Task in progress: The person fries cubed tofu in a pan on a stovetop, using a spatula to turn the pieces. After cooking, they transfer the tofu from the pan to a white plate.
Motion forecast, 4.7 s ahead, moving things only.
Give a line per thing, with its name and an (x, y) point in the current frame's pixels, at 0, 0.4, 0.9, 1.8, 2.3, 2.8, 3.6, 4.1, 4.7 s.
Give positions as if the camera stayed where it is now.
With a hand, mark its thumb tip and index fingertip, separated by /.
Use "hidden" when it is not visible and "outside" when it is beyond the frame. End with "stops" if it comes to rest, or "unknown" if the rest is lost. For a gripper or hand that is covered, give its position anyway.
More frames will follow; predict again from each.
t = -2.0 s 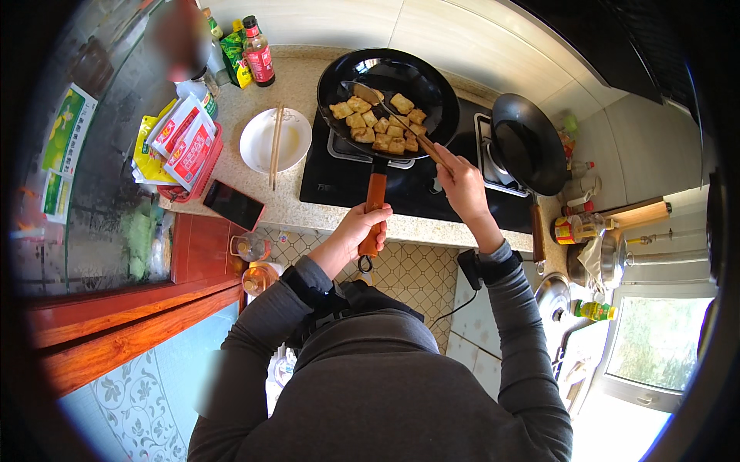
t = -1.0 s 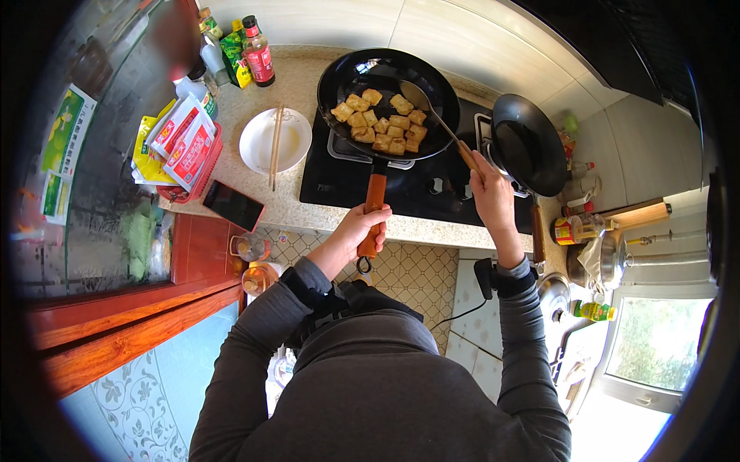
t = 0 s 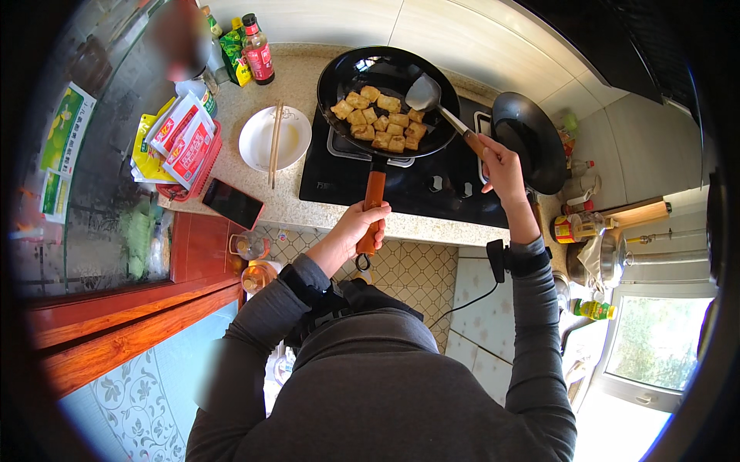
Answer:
metal spatula with wooden handle: (451, 117) (449, 113) (436, 122) (426, 116) (439, 122) (433, 129) (455, 113) (429, 115) (440, 118)
right hand: (485, 149)/(479, 136) (488, 134)/(479, 123) (487, 140)/(474, 133) (465, 177)/(462, 155) (472, 160)/(469, 147) (474, 153)/(466, 145) (480, 155)/(481, 142) (459, 171)/(458, 148) (462, 163)/(462, 145)

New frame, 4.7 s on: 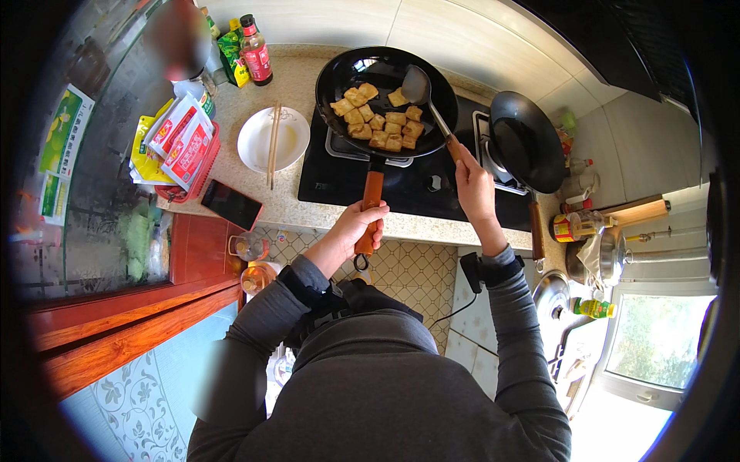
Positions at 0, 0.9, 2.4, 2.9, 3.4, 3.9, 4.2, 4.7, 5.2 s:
metal spatula with wooden handle: (438, 118) (417, 134) (424, 123) (424, 123) (424, 123) (424, 123) (424, 123) hidden hidden
left hand: (388, 207)/(384, 207) (385, 207)/(382, 206) (331, 203)/(347, 215) (333, 212)/(325, 230) (346, 252)/(345, 249) (432, 296)/(413, 307) (484, 340)/(466, 346) (522, 377)/(510, 383) (528, 407)/(522, 406)
right hand: (461, 162)/(461, 144) (475, 187)/(458, 160) (433, 193)/(432, 174) (432, 200)/(444, 177) (431, 289)/(439, 275) (448, 364)/(456, 355) (451, 400)/(459, 394) (452, 425)/(456, 422) (481, 439)/(484, 437)

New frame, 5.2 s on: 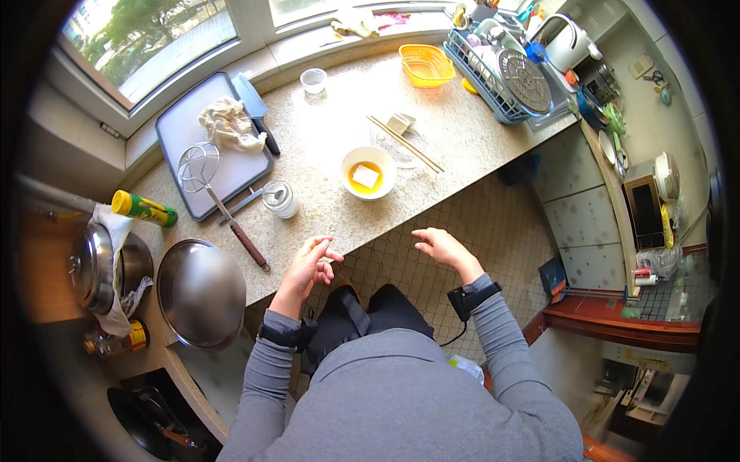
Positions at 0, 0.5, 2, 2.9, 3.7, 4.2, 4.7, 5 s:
round perforated metal steamer tray: (524, 81) (524, 81) (524, 81) (524, 81) (515, 89) (471, 131) (465, 130) (462, 128)
small white bowl of beaten egg: (369, 172) (369, 172) (352, 204) (356, 191) stops
left hand: (324, 241)/(331, 239) (346, 211)/(338, 209) (355, 229)/(348, 219) (445, 188)/(428, 182) (493, 121)/(487, 120) (457, 167)/(453, 166) (447, 158)/(443, 159) (445, 157)/(437, 159)
right hand: (416, 247)/(413, 233) (433, 179)/(425, 169) (411, 154)/(406, 154) (530, 106)/(531, 93) (531, 81)/(526, 83) (507, 65)/(504, 69) (481, 73)/(487, 83) (483, 46)/(478, 46)

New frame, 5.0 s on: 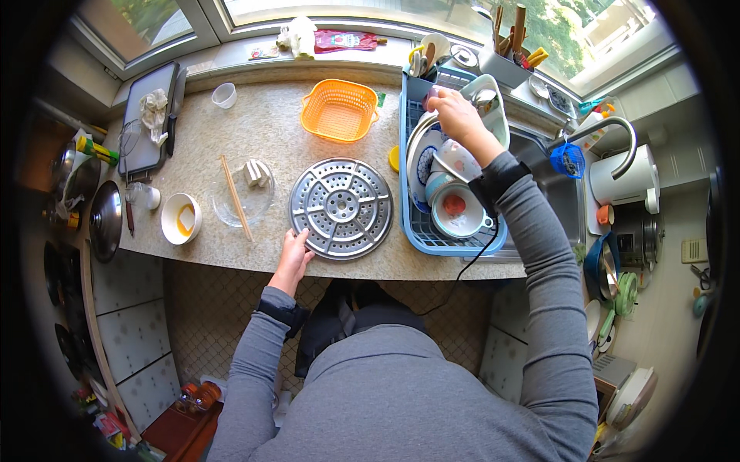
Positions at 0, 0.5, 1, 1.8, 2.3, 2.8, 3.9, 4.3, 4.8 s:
white plate with floral pattern: (423, 134) (424, 133) (437, 127) (340, 223) (177, 356) (139, 392) (100, 408) (95, 404) (93, 399)
left hand: (305, 228)/(304, 225) (310, 226)/(303, 222) (307, 229)/(298, 224) (265, 292)/(292, 268) (180, 386)/(179, 365) (155, 414)/(151, 403) (113, 423)/(111, 418) (106, 419)/(104, 413) (104, 415)/(103, 408)
right hand: (440, 110)/(432, 108) (434, 119)/(436, 120) (453, 105)/(454, 105) (391, 182)/(389, 185) (186, 311)/(189, 313) (117, 336)/(128, 338) (71, 336)/(63, 335) (67, 331)/(64, 331) (62, 337)/(62, 334)

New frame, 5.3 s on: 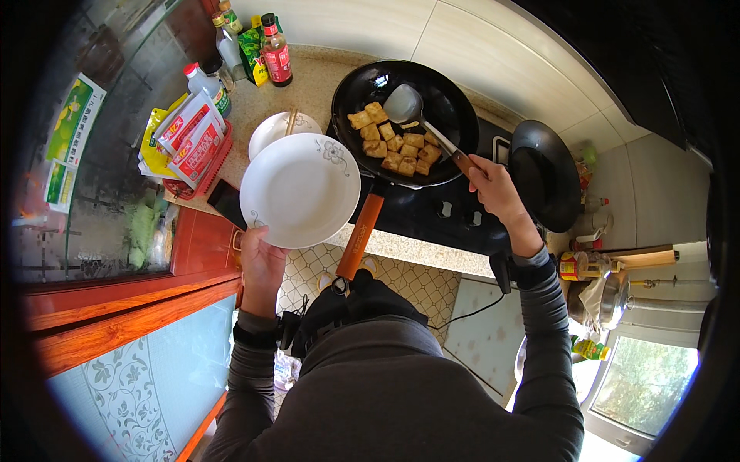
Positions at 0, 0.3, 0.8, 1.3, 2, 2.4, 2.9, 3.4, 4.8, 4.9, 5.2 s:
metal spatula with wooden handle: (437, 135) (428, 139) (417, 143) (413, 161) (393, 169) (412, 146) (433, 140) (419, 142) (400, 170) (400, 168) (438, 152)
white plate with floral pattern: (299, 191) (299, 189) (291, 189) (292, 185) (294, 178) (298, 178) (295, 182) (295, 181) (301, 170) stops
fried tofu piece: (375, 112) (365, 116) (366, 120) (360, 134) (327, 139) (294, 182) (291, 185) (291, 184) (296, 173) stops
fried tofu piece: hidden hidden hidden hidden hidden hidden (371, 116) (350, 116) (326, 172) stops
left hand: (260, 225)/(272, 206) (259, 223)/(271, 206) (254, 222)/(268, 205) (258, 219)/(270, 203) (274, 218)/(270, 197) (277, 218)/(273, 196) (276, 222)/(272, 201) (275, 222)/(272, 198) (284, 204)/(279, 184) (284, 204)/(280, 185) (282, 211)/(278, 191)
right hand: (471, 169)/(467, 160) (468, 172)/(460, 163) (467, 176)/(457, 167) (470, 204)/(460, 190) (467, 227)/(459, 205) (471, 219)/(470, 189) (466, 184)/(468, 164) (461, 180)/(455, 170) (467, 235)/(464, 202) (468, 234)/(466, 200) (485, 216)/(483, 189)

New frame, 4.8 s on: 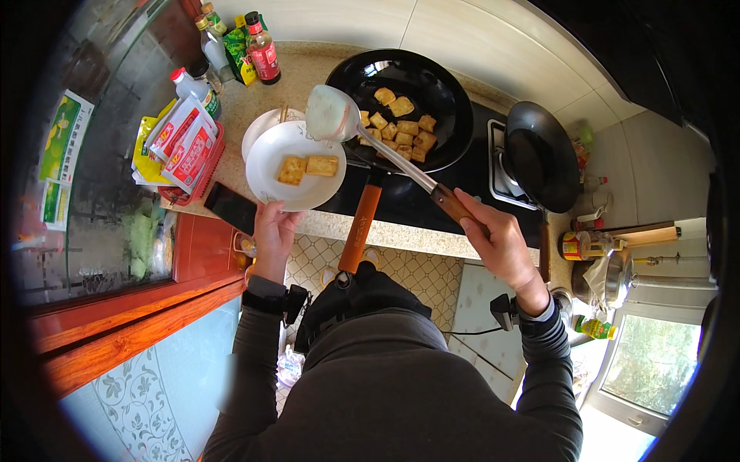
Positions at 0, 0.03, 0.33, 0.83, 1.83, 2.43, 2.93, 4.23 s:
metal spatula with wooden handle: (395, 159) (395, 157) (434, 139) (425, 154) (403, 165) (415, 129) (412, 150) (434, 137)
white plate with floral pattern: (296, 166) (296, 167) (295, 172) (296, 180) (304, 176) stops
fried tofu piece: (291, 170) (291, 170) (289, 175) (291, 185) (297, 185) (297, 187) (296, 185) (299, 191)
fried tofu piece: hidden hidden (366, 139) (366, 139) (304, 174) (302, 162) stops
fried tofu piece: hidden hidden (359, 119) (359, 119) (359, 119) (359, 119) (357, 137) (303, 177)
left hand: (281, 201)/(275, 182) (281, 202)/(275, 183) (280, 209)/(274, 189) (281, 219)/(275, 199) (289, 214)/(282, 193) (286, 220)/(281, 200) stops
right hand: (468, 221)/(463, 187) (469, 220)/(465, 186) (485, 200)/(482, 174) (476, 207)/(472, 181) (484, 230)/(478, 199) (454, 185)/(453, 161) (459, 204)/(458, 179) (472, 194)/(472, 171)

